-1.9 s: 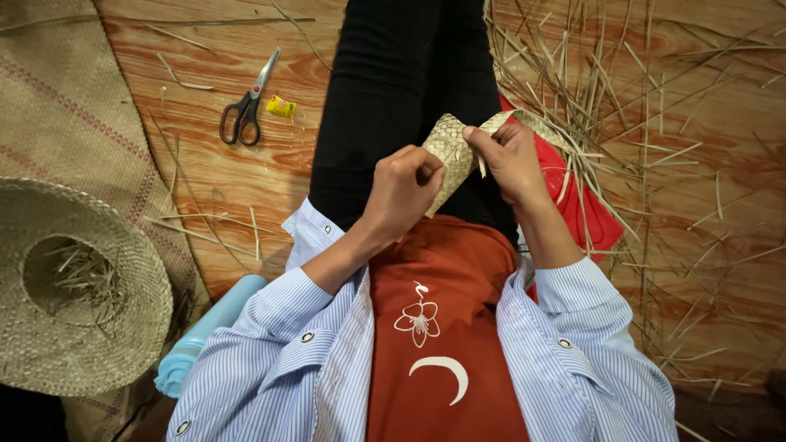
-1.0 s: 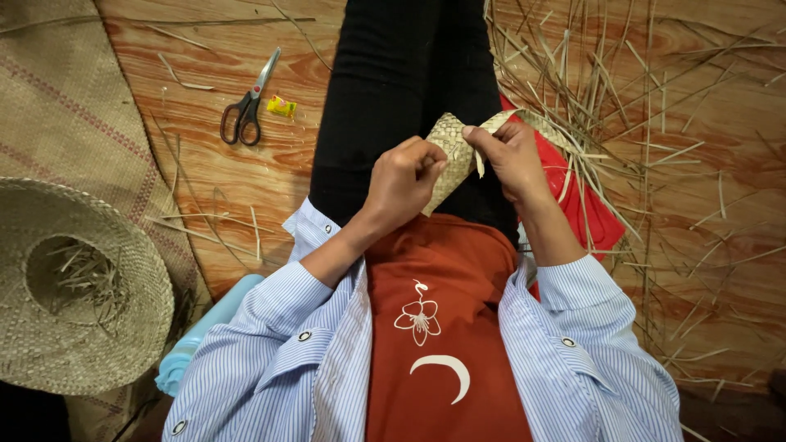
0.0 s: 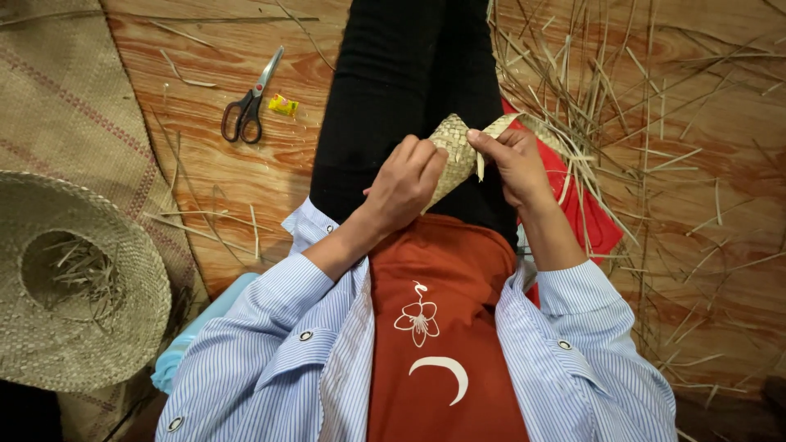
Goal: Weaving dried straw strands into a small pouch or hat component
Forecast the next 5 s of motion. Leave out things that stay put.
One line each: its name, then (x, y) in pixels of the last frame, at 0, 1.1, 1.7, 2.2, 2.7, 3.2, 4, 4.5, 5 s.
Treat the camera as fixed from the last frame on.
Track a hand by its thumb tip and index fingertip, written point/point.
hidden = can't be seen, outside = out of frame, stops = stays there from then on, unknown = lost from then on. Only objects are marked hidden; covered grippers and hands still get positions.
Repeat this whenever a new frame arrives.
woven straw pouch with braided strap: (452, 157) (451, 158) (440, 117) (444, 121) (441, 115) (437, 118) (426, 171) (426, 177) (425, 181)
left hand: (439, 159)/(444, 152) (438, 160)/(441, 162) (461, 144)/(455, 145) (463, 160)/(467, 155) (455, 147)/(464, 150) (451, 148)/(455, 149) (437, 121)/(434, 122) (438, 129)/(437, 132) (428, 136)/(430, 143)
right hand: (466, 137)/(479, 154) (473, 143)/(483, 158) (482, 138)/(477, 145) (488, 141)/(489, 142) (482, 146)/(486, 145) (480, 146)/(481, 147) (483, 132)/(507, 117) (444, 143)/(447, 138) (443, 155)/(445, 145)

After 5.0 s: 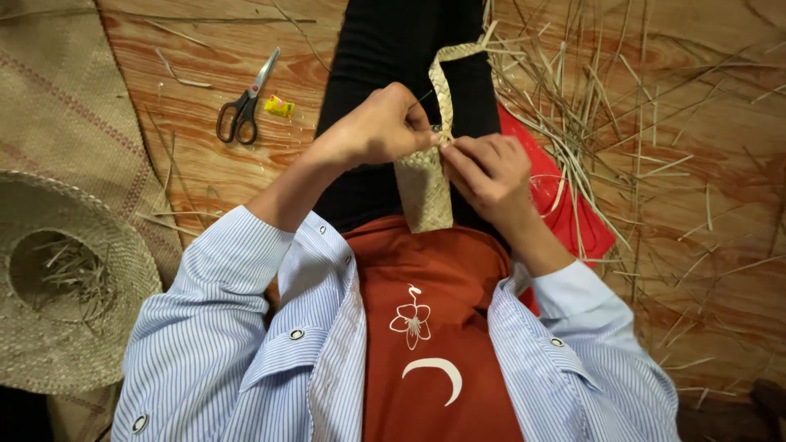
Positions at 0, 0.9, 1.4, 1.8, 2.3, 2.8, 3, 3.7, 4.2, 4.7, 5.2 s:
woven straw pouch with braided strap: (424, 183) (447, 181) (448, 182) (445, 184) (444, 187) (445, 189) (444, 188) (451, 188) (446, 165) (424, 163) (422, 170)
left hand: (427, 138)/(429, 145) (432, 148)/(430, 155) (434, 153)/(434, 148) (438, 155)/(428, 159) (445, 159)/(440, 157) (446, 159)/(444, 157) (443, 154)/(437, 157) (461, 157)/(452, 155) (477, 122)/(481, 121) (449, 113)/(444, 108) (440, 140)/(435, 131)
right hand: (442, 157)/(445, 148) (470, 129)/(473, 128) (469, 148)/(472, 147) (469, 158)/(464, 149) (460, 163)/(467, 157) (459, 163)/(466, 166) (457, 160)/(462, 164) (465, 161)/(466, 170) (478, 155)/(495, 163) (472, 135)/(473, 128) (451, 135)/(450, 141)

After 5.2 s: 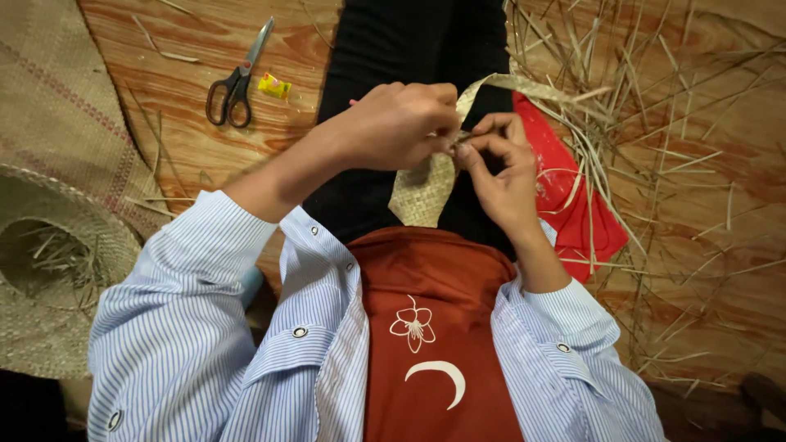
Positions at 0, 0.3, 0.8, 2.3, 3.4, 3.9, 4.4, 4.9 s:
woven straw pouch with braided strap: (426, 183) (412, 185) (411, 175) (413, 182) (417, 183) (424, 181) stops
thin pink-handled weaving tool: (356, 103) (349, 102) (338, 101) hidden hidden (425, 99) (434, 105) (434, 105)
left hand: (448, 151)/(443, 141) (442, 143)/(439, 137) (423, 115)/(431, 115) (418, 128)/(423, 130) (425, 133)/(429, 127) (430, 127)/(434, 129) (435, 140)/(440, 136) (441, 137)/(442, 132)
right hand: (461, 144)/(460, 151) (453, 140)/(458, 138) (429, 135)/(450, 121) (437, 144)/(419, 122) (429, 131)/(430, 116) (438, 146)/(445, 128) (436, 136)/(450, 127) (436, 140)/(451, 129)

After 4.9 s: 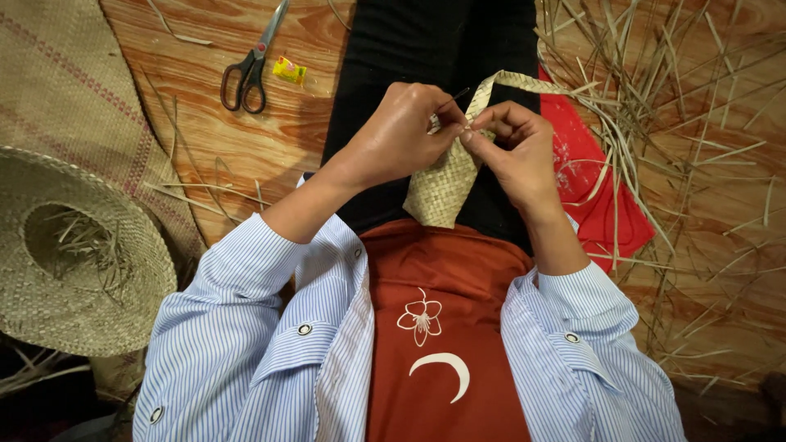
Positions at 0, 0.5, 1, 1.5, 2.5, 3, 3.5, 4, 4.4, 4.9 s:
woven straw pouch with braided strap: (443, 179) (444, 180) (447, 183) (446, 183) (435, 181) (495, 127) stops
thin pink-handled weaving tool: (457, 96) (440, 113) (425, 129) (362, 129) (477, 113) (403, 198) hidden hidden hidden hidden
left hand: (463, 130)/(465, 125) (447, 132)/(451, 135) (439, 129)/(443, 134) (444, 141)/(453, 146) (441, 124)/(454, 115) (502, 171)/(499, 161) (524, 169)/(515, 171) (516, 175)/(514, 173) (518, 171)/(521, 169) (513, 174)/(516, 171)
right hand: (458, 133)/(474, 122) (463, 132)/(470, 125) (473, 135)/(473, 126) (466, 141)/(467, 124) (461, 140)/(456, 135) (552, 121)/(560, 117) (549, 139)/(559, 132) (548, 141)/(556, 135) (554, 138)/(560, 131) (547, 141)/(557, 134)

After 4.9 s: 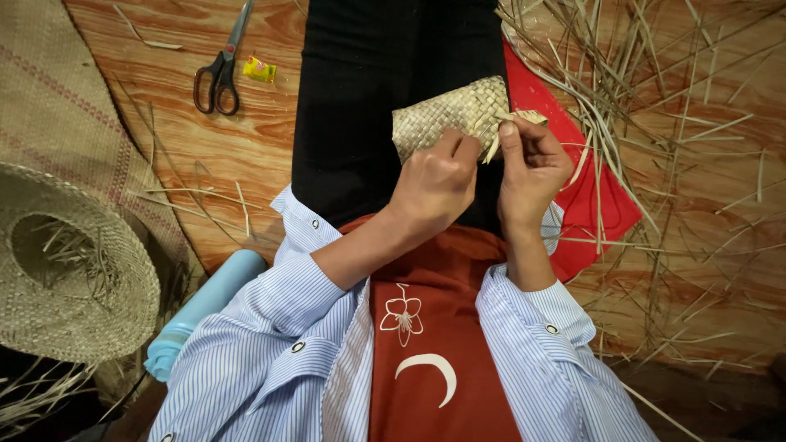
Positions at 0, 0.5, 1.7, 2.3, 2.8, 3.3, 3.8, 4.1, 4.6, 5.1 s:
woven straw pouch with braided strap: (452, 118) (450, 120) (408, 177) (408, 176) (408, 175) (407, 175) (413, 171) (421, 173) stops
thin pink-handled weaving tool: hidden hidden (437, 196) (423, 178) (426, 195) (428, 201) (432, 207) (448, 209) (496, 189) (503, 157)
left hand: (470, 161)/(472, 157) (466, 166)/(470, 160) (408, 120)/(406, 123) (429, 117)/(432, 110) (436, 97)/(437, 108) (447, 111)/(451, 123) (432, 126)/(448, 115) (430, 109)/(430, 121) (436, 110)/(433, 125) (440, 116)/(446, 116)
right hand: (504, 125)/(514, 118) (500, 127)/(510, 119) (433, 130)/(435, 126) (426, 168)/(431, 171) (425, 169)/(428, 175) (424, 176)/(433, 177) (425, 183)/(434, 191) (444, 186)/(449, 191) (490, 170)/(495, 168) (466, 150)/(474, 139)

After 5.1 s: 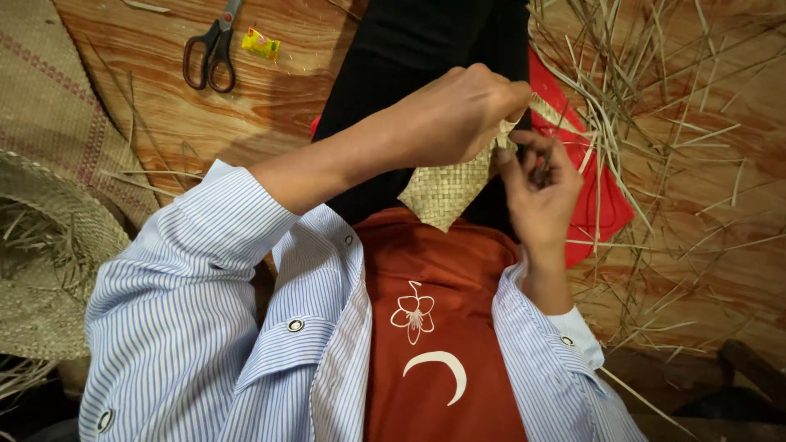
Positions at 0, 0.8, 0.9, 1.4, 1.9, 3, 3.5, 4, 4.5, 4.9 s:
woven straw pouch with braided strap: (453, 178) (460, 183) (461, 183) (476, 122) (478, 132) (472, 123) (475, 123) (478, 136) (468, 142) (464, 150)
thin pink-handled weaving tool: (544, 162) (535, 144) (539, 154) (574, 179) (614, 208) (602, 206) (606, 212) hidden hidden hidden
left hand: (486, 117)/(496, 118) (484, 132)/(498, 132) (504, 135)/(506, 118) (506, 201)/(511, 174) (474, 174)/(481, 166) (446, 192)/(476, 148) (452, 183)/(478, 152) (463, 195)/(477, 156) (453, 196)/(487, 158) (465, 189)/(480, 172)
right hand: (505, 153)/(514, 141) (500, 157)/(511, 173) (508, 153)/(516, 169) (531, 152)/(513, 162) (602, 173)/(595, 124) (519, 123)/(535, 106) (520, 126)/(540, 113) (518, 132)/(550, 122) (512, 141)/(531, 124) (503, 158)/(517, 129)

